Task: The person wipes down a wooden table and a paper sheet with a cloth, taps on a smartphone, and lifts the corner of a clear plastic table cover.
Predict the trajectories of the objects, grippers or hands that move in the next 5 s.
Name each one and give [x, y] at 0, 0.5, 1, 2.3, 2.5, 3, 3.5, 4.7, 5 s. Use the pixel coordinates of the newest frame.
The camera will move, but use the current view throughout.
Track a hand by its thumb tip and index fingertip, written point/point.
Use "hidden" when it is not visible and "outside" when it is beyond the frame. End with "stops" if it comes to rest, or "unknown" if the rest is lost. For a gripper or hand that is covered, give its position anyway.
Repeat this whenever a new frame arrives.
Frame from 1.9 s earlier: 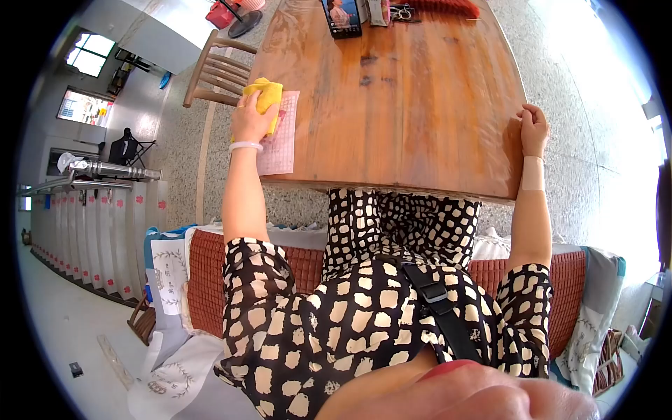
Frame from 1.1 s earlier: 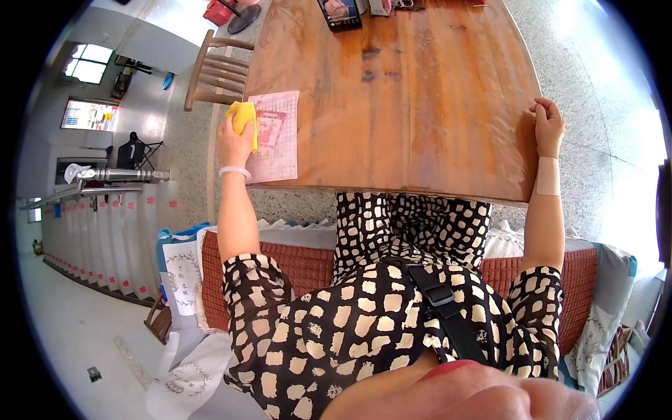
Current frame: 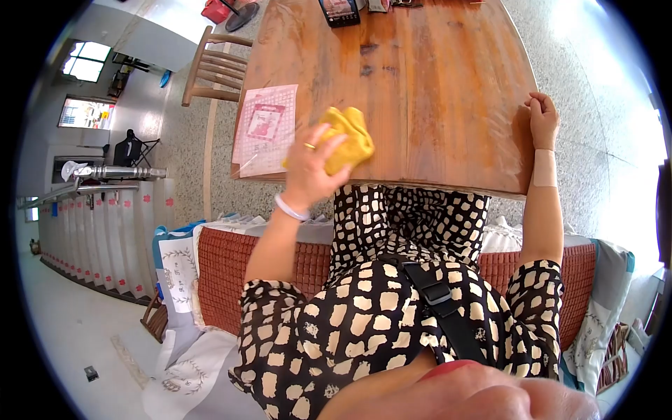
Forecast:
yellow cloth: [339, 141] [297, 85] [318, 154] [342, 122] [316, 95] [436, 73] [390, 134] [443, 84] [479, 61]
left hand: [347, 166]/[343, 137] [313, 89]/[295, 70] [331, 171]/[320, 144] [354, 141]/[347, 110] [330, 105]/[316, 81] [452, 97]/[445, 65] [383, 165]/[389, 134] [444, 101]/[449, 72] [491, 81]/[488, 54]
right hand: [533, 100]/[530, 94] [533, 99]/[530, 93] [530, 99]/[526, 94] [544, 107]/[537, 93] [541, 110]/[533, 105] [541, 110]/[534, 107] [532, 104]/[528, 101] [539, 107]/[530, 104] [543, 112]/[537, 106]

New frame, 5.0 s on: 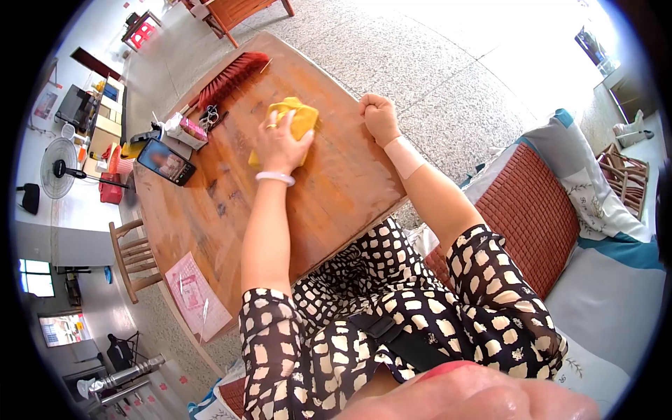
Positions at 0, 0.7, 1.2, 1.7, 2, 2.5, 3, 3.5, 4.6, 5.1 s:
yellow cloth: [288, 126] [241, 271] [185, 265] [230, 288] [219, 213] [299, 184] [213, 274] [163, 252] [190, 307] [204, 232]
left hand: [308, 133]/[290, 113] [260, 283]/[240, 265] [198, 258]/[178, 253] [250, 292]/[227, 278] [235, 211]/[213, 196] [324, 196]/[306, 166] [226, 279]/[207, 266] [169, 247]/[152, 244] [201, 305]/[181, 300] [218, 228]/[196, 220]

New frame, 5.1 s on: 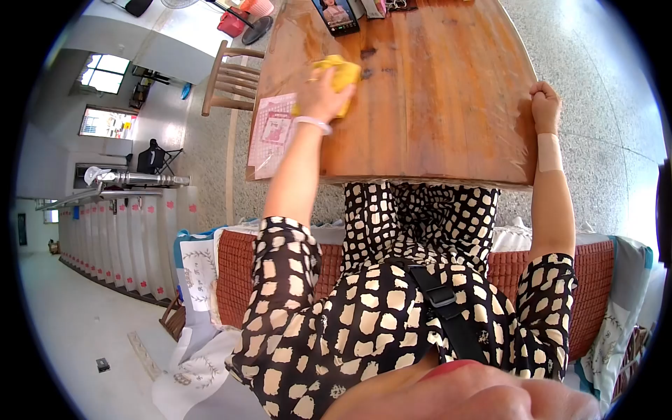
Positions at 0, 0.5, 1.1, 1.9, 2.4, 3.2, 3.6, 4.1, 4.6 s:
yellow cloth: [334, 84] [419, 153] [340, 76] [425, 105] [395, 83] [376, 96] [406, 117] [356, 80] [345, 74]
left hand: [351, 88]/[333, 70] [421, 183]/[432, 151] [356, 80]/[337, 61] [432, 124]/[435, 92] [400, 93]/[399, 65] [371, 106]/[376, 79] [391, 135]/[406, 108] [360, 83]/[348, 60] [358, 77]/[343, 56]

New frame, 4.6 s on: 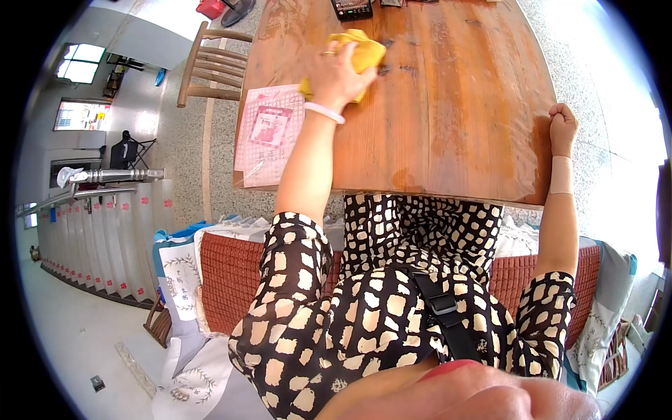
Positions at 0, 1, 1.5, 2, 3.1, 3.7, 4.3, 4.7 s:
yellow cloth: [349, 64] [373, 97] [365, 100] [365, 100] [365, 100] [365, 100] [365, 100] [367, 82]
left hand: [370, 71]/[353, 45] [387, 107]/[390, 73] [305, 23]/outside [306, 6]/outside [316, 28]/outside [317, 19]/outside [346, 29]/outside [386, 101]/[381, 67]

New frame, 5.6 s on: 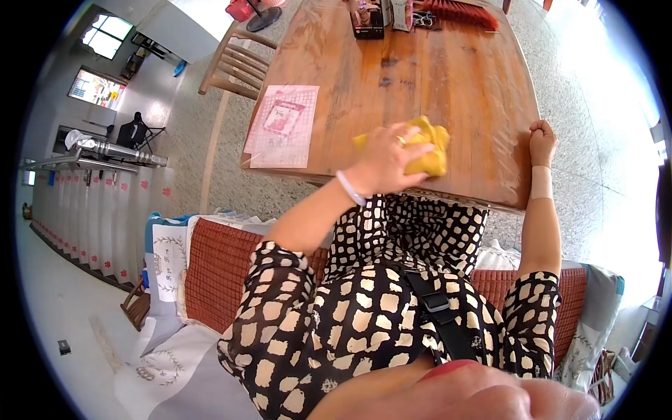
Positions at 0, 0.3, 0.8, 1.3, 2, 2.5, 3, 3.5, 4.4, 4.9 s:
yellow cloth: [414, 148] [317, 97] [298, 78] [442, 149] [421, 66] [456, 160] [333, 99] [335, 91] [341, 81] [468, 146]
left hand: [423, 174]/[431, 146] [333, 101]/[324, 82] [321, 75]/[303, 61] [458, 177]/[469, 149] [450, 73]/[440, 53] [461, 188]/[477, 164] [344, 106]/[339, 85] [343, 101]/[338, 79] [364, 84]/[347, 66] [487, 176]/[492, 142]
right hand: [538, 130]/[531, 127] [538, 131]/[531, 128] [536, 128]/[529, 124] [537, 128]/[530, 124] [537, 128]/[529, 124] [540, 131]/[533, 126] [533, 121]/[527, 113] [395, 41]/[365, 21] [526, 139]/[519, 123] [492, 132]/[491, 117]

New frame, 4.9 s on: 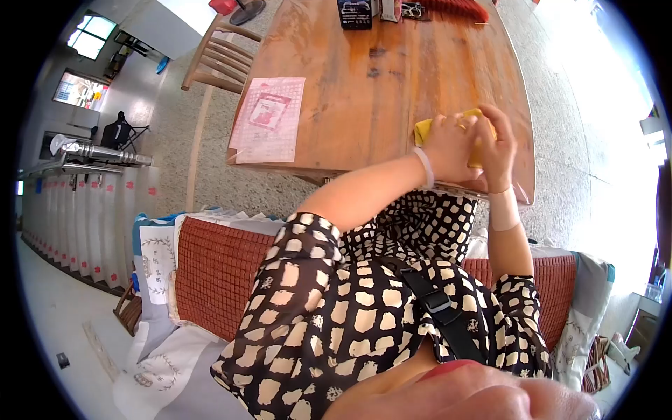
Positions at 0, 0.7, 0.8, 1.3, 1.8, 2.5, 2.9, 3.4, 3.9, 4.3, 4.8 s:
yellow cloth: [458, 136] [468, 79] [479, 67] [477, 52] [390, 115] [509, 103] [505, 55] [507, 94] [506, 170] [507, 123] [440, 85]
left hand: [477, 166]/[482, 133] [291, 97]/[280, 81] [292, 97]/[281, 79] stops
right hand: [482, 122]/[482, 108] [449, 69]/[458, 56] [461, 54]/[472, 47] [456, 37]/[467, 35] [362, 125]/[362, 104] [494, 90]/[502, 81] [488, 43]/[498, 46] [491, 85]/[498, 73] [489, 167]/[498, 147] [491, 113]/[500, 100] [407, 80]/[425, 66]

